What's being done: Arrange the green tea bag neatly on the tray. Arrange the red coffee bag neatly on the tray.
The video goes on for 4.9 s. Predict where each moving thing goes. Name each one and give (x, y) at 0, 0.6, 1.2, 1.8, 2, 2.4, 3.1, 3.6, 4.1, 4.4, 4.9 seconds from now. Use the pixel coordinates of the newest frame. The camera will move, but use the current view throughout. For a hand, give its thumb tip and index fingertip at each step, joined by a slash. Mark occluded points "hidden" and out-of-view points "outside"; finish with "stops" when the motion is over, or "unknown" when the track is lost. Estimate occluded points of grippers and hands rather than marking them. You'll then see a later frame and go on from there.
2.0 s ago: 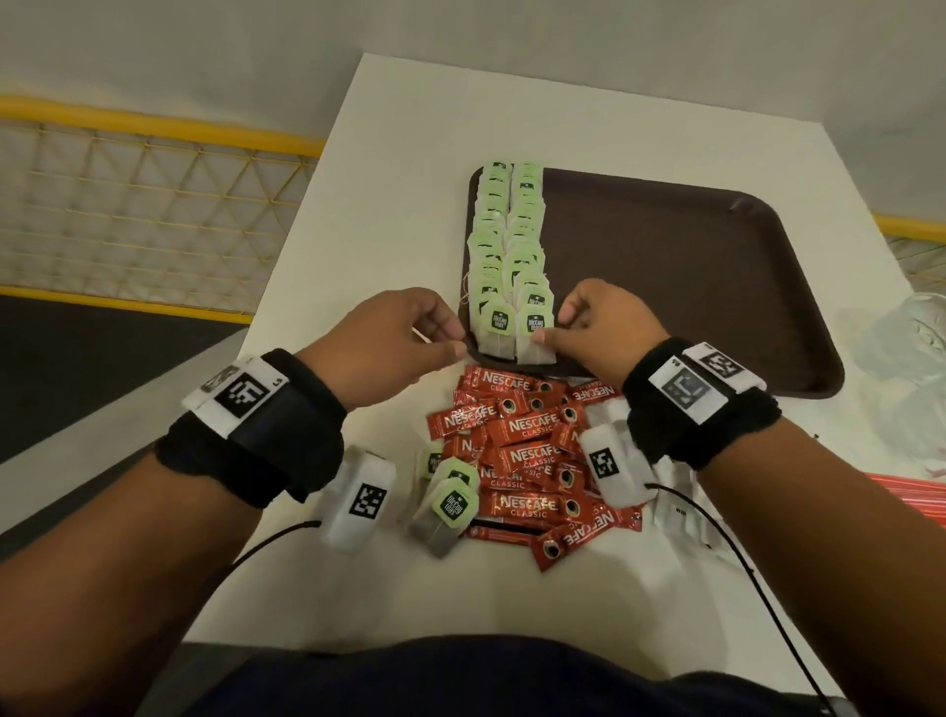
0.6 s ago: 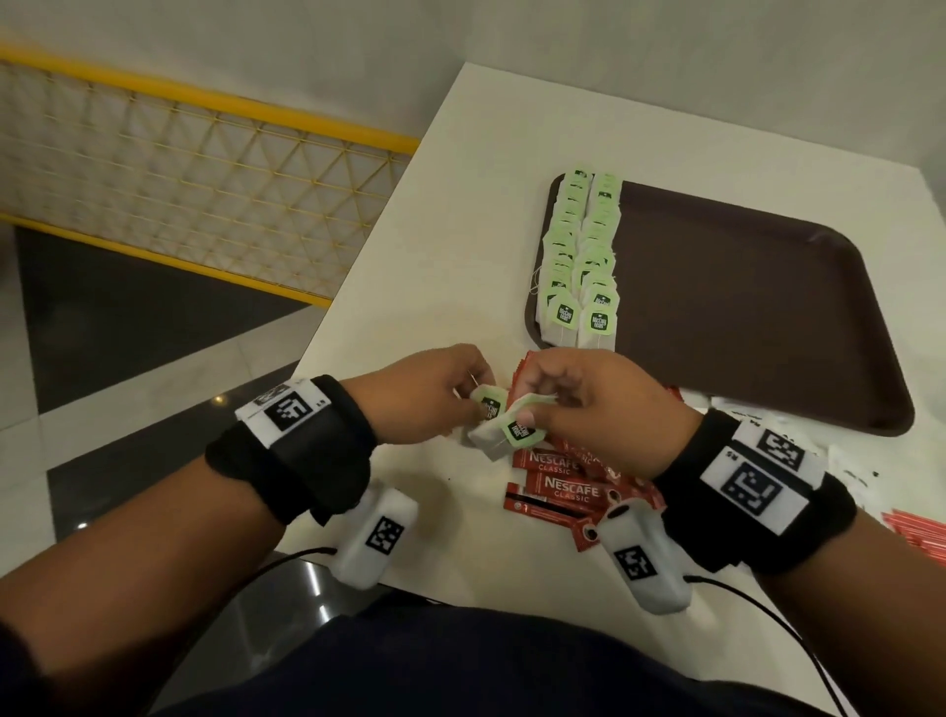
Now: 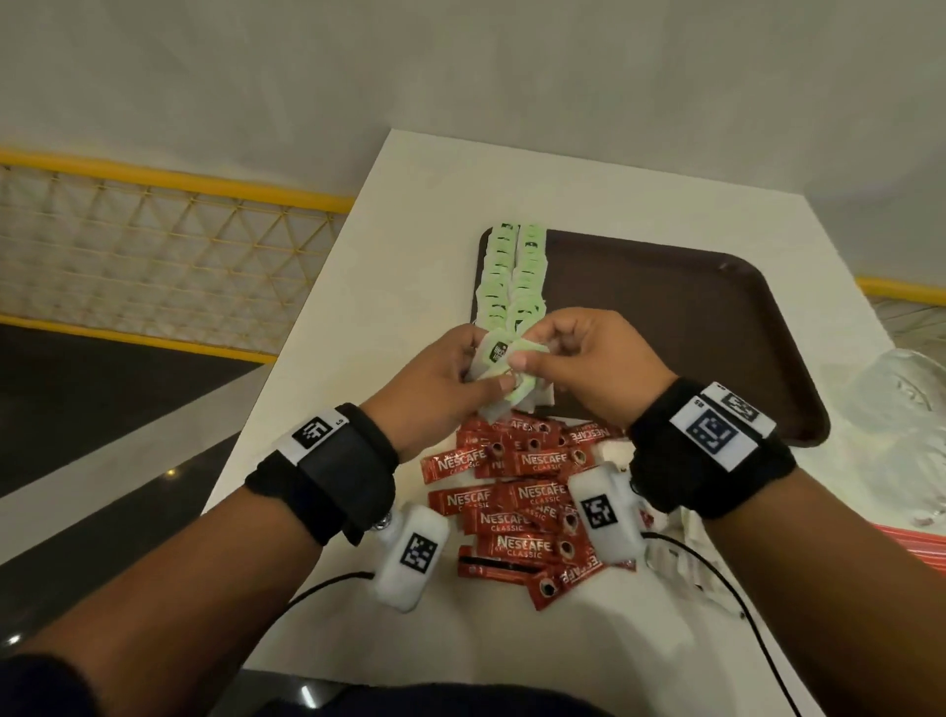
green tea bag: (497, 355) (488, 336) (502, 348) (501, 369) stops
green tea bag: (453, 391) (472, 329) (480, 338) (458, 338) (482, 339) (535, 376) stops
red Nescafe sachet: hidden hidden hidden hidden hidden hidden hidden hidden (583, 483) (590, 486) (624, 393)
left hand: (515, 376)/(507, 352) (489, 330)/(482, 332) (504, 352)/(489, 347) (448, 326)/(451, 343) (468, 328)/(476, 342) (501, 373)/(499, 356) (503, 386)/(503, 365) (525, 425)/(517, 426) (555, 495)/(564, 439) (553, 482)/(554, 468) (627, 359)/(594, 378)
right hand: (509, 361)/(518, 353) (539, 390)/(547, 386) (519, 361)/(531, 354) (504, 379)/(522, 365) (504, 343)/(517, 347) (539, 386)/(551, 384) (546, 391)/(538, 379) (587, 467)/(587, 470) (600, 508)/(612, 501) (611, 504)/(615, 500) (644, 401)/(643, 401)

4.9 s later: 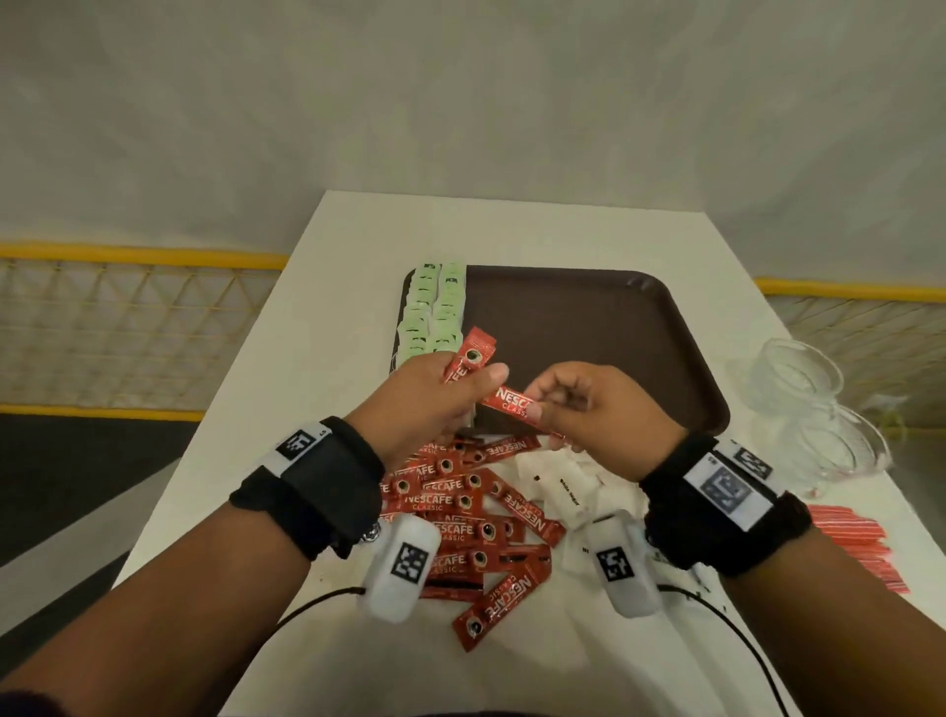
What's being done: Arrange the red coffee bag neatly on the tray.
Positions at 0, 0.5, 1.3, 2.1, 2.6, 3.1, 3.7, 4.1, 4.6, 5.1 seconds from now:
red Nescafe sachet: (516, 404) (515, 321) (493, 282) stops
red Nescafe sachet: (469, 356) (449, 291) (408, 265) (469, 270) (494, 291) stops
red Nescafe sachet: hidden (471, 280) (422, 253) (453, 254) (422, 269) (444, 277) (508, 304) (497, 305) stops
left hand: (501, 371)/(479, 392) (490, 303)/(489, 326) (405, 259)/(416, 264) (455, 257)/(451, 263) (414, 258)/(425, 260) (434, 267)/(442, 268) (420, 266)/(424, 268) (410, 274)/(414, 281) (419, 425)/(421, 420) (402, 496)/(421, 443)
right hand: (526, 407)/(527, 408) (548, 328)/(541, 321) (508, 278)/(519, 291) (486, 264)/(490, 263) (519, 290)/(521, 293) (497, 252)/(503, 271) (536, 301)/(532, 305) (518, 299)/(530, 308) (473, 386)/(489, 384) (439, 499)/(438, 462)

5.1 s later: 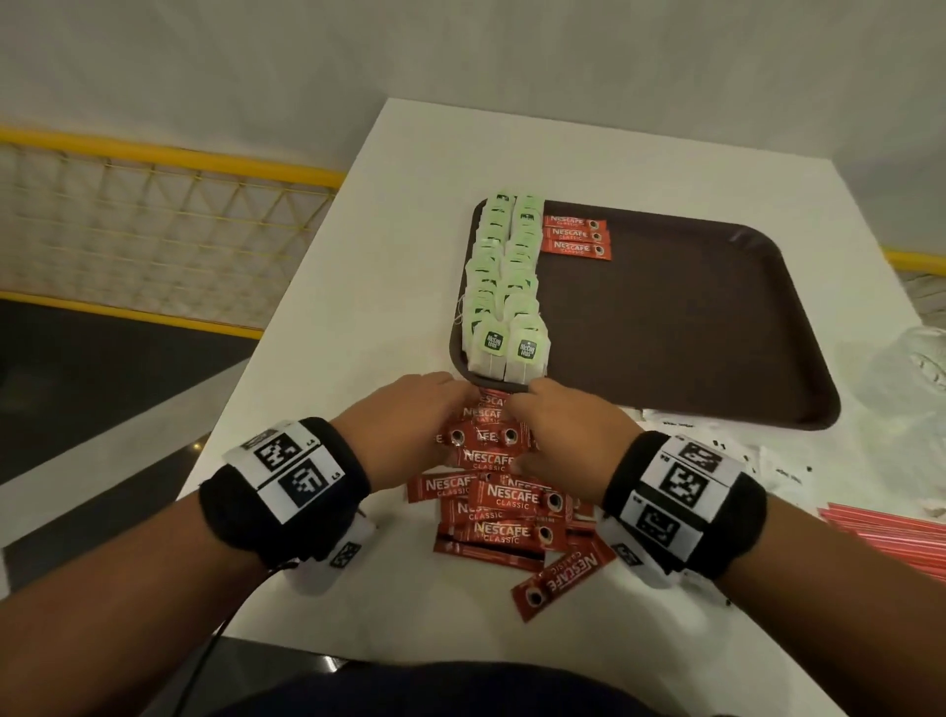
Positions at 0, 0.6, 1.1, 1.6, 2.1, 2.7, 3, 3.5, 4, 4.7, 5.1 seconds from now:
red Nescafe sachet: hidden hidden hidden (508, 394) (576, 289) (596, 239) (581, 246) (577, 245) hidden hidden (586, 214)
red Nescafe sachet: hidden hidden hidden hidden (550, 225) (540, 173) (531, 168) (530, 176) (570, 202) (584, 201) (580, 221)
red Nescafe sachet: hidden hidden hidden hidden (512, 247) (511, 211) (501, 209) (502, 221) (522, 227) (545, 238) (533, 240)
red Nescafe sachet: hidden hidden hidden hidden (484, 249) (489, 212) (483, 210) (482, 219) (495, 221) (525, 227) (511, 230)
left hand: (465, 454)/(487, 398) (468, 455)/(476, 418) (495, 446)/(490, 416) (488, 415)/(484, 401) (524, 275)/(515, 293) (522, 232)/(507, 250) (512, 228)/(501, 246) (500, 238)/(501, 241) (519, 240)/(522, 247) (558, 262)/(549, 271) (544, 270)/(544, 260)
right hand: (504, 461)/(504, 421) (507, 445)/(510, 436) (509, 440)/(511, 431) (536, 413)/(534, 402) (604, 305)/(592, 308) (624, 261)/(620, 267) (602, 262)/(612, 277) (592, 253)/(608, 271) (580, 239)/(580, 241) (594, 250)/(582, 236) (592, 264)/(588, 262)

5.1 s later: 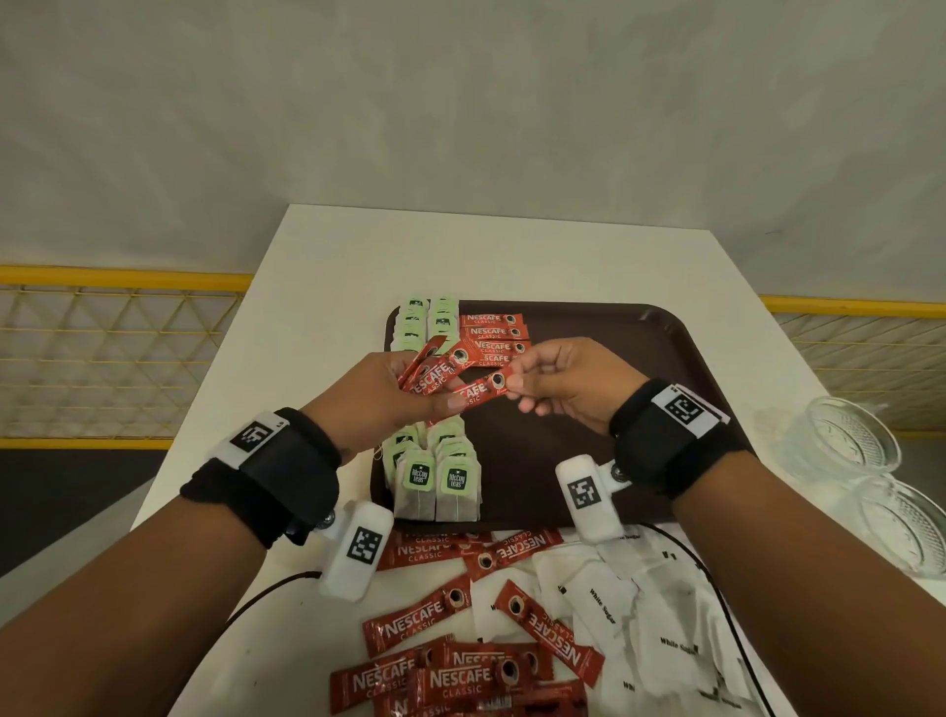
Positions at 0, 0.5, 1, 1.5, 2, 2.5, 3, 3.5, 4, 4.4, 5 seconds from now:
red Nescafe sachet: (482, 389) (509, 379) (497, 373) stops
red Nescafe sachet: (446, 367) (435, 353) (441, 360) (468, 379) (503, 389) (497, 386) hidden hidden hidden hidden (500, 386)
red Nescafe sachet: (421, 359) (412, 350) (412, 352) (426, 357) (402, 355) (403, 355) (445, 405) (443, 387) (474, 375) (501, 387) (500, 403)
red Nescafe sachet: hidden hidden hidden hidden hidden hidden (416, 447) (420, 448) (410, 416) (403, 393) (397, 408)
left hand: (461, 399)/(461, 383) (449, 375)/(445, 384) (441, 384)/(447, 372) (453, 376)/(456, 385) (428, 374)/(430, 385) (431, 376)/(433, 384) (463, 399)/(456, 413) (465, 406)/(474, 430) (431, 368)/(437, 394) (413, 378)/(428, 391) (406, 383)/(432, 398)
right hand: (511, 382)/(507, 378) (548, 383)/(543, 385) (529, 375)/(541, 387) (486, 371)/(488, 371) (529, 383)/(536, 388) (514, 382)/(538, 391) (455, 366)/(463, 353) (472, 375)/(469, 357) (509, 368)/(508, 361) (543, 390)/(539, 388) (526, 401)/(548, 406)

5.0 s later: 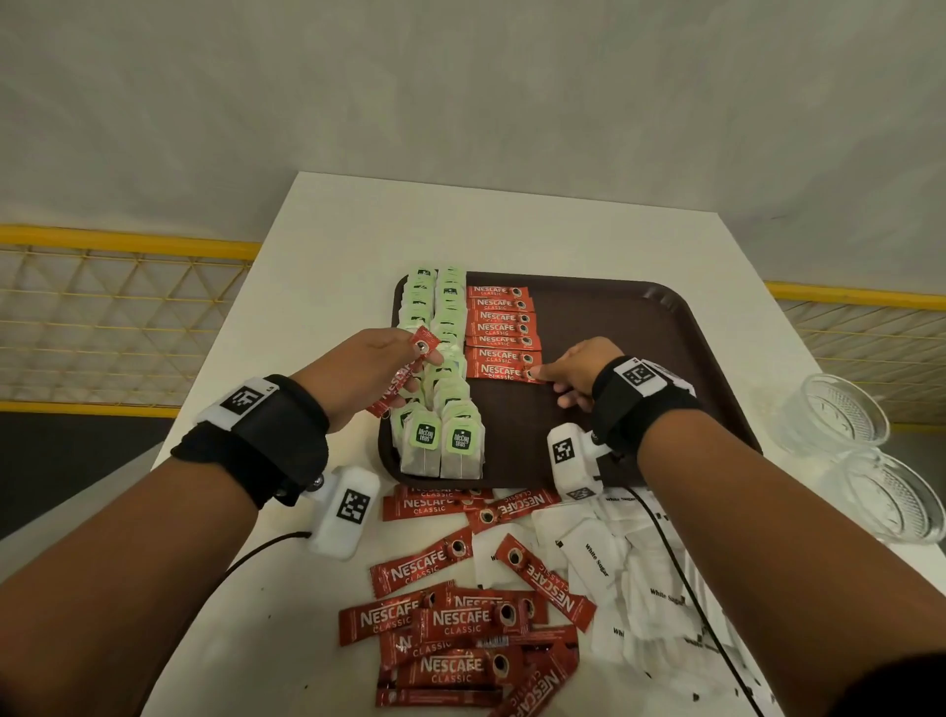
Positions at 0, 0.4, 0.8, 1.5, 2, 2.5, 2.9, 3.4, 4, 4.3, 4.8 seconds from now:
red Nescafe sachet: (405, 370) (453, 372) (502, 366) (508, 384) stops
red Nescafe sachet: hidden hidden hidden hidden hidden hidden hidden hidden (493, 583) (519, 566) (497, 480)
red Nescafe sachet: hidden hidden hidden hidden (485, 623) (453, 616) (454, 620) (471, 599) (491, 543) (492, 522) (490, 429)
red Nescafe sachet: hidden hidden hidden hidden (421, 570) (437, 574) (433, 583) (420, 593) (431, 492) (458, 456) (445, 400)
left hand: (415, 345)/(440, 361) (469, 362)/(454, 349) (446, 367)/(436, 350) (412, 373)/(417, 369) (439, 529)/(433, 519) (426, 622)/(425, 563) (414, 617)/(412, 577) (412, 605)/(422, 564) (421, 525)/(407, 517) (498, 488)/(452, 513) (486, 420)/(478, 440)
right hand: (530, 370)/(551, 376) (481, 347)/(483, 349) (539, 361)/(535, 358) (535, 386)/(547, 392) (504, 504)/(513, 488) (467, 628)/(466, 587) (473, 628)/(475, 602) (485, 615)/(478, 587) (499, 573)/(497, 559) (491, 530)/(490, 525) (503, 463)/(507, 458)

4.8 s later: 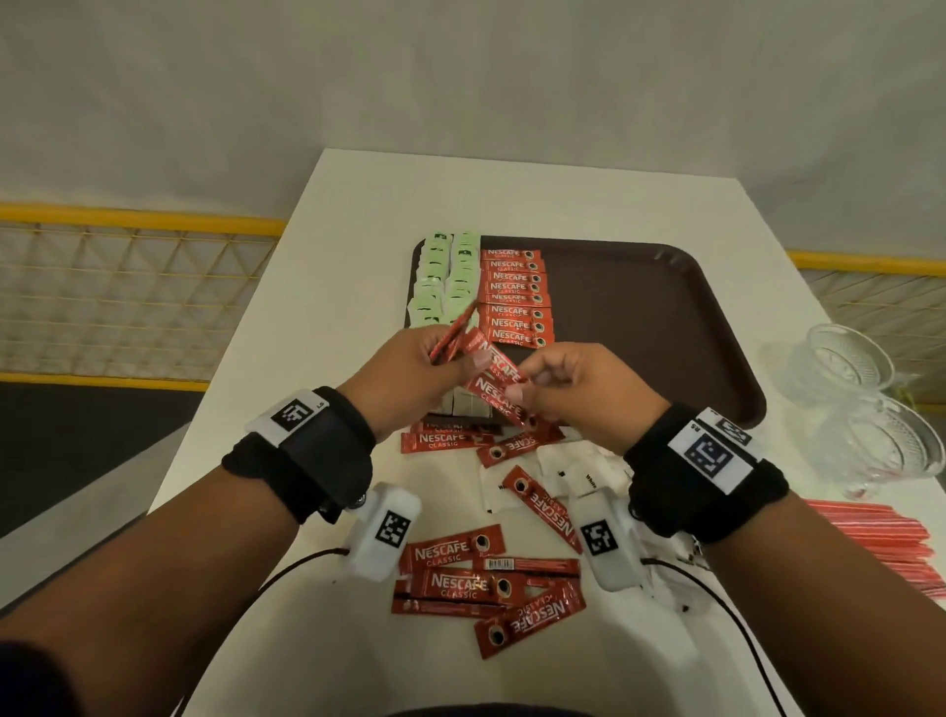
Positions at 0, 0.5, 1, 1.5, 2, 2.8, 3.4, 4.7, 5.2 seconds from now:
red Nescafe sachet: (500, 398) (532, 360) (520, 352) stops
red Nescafe sachet: (495, 359) (471, 378) (459, 379) (460, 367) (529, 341) (520, 366) stops
red Nescafe sachet: (454, 331) (411, 316) (396, 321) (394, 317) (412, 308) (409, 331) (459, 351) (531, 388) (530, 384)
red Nescafe sachet: hidden (411, 335) (398, 339) (397, 332) (416, 324) (416, 345) (466, 365) (446, 362) (474, 383)
left hand: (491, 351)/(484, 371) (445, 336)/(444, 349) (427, 336)/(428, 347) (425, 326)/(427, 340) (442, 317)/(437, 347) (447, 342)/(434, 368) (463, 366)/(460, 384) (437, 364)/(468, 348) (467, 386)/(478, 358)
right hand: (507, 390)/(512, 389) (565, 361)/(560, 367) (546, 349)/(554, 345) (528, 329)/(542, 344) (568, 345)/(566, 341) (544, 364)/(555, 358) (511, 323)/(521, 342) (562, 390)/(567, 380) (550, 354)/(561, 367)

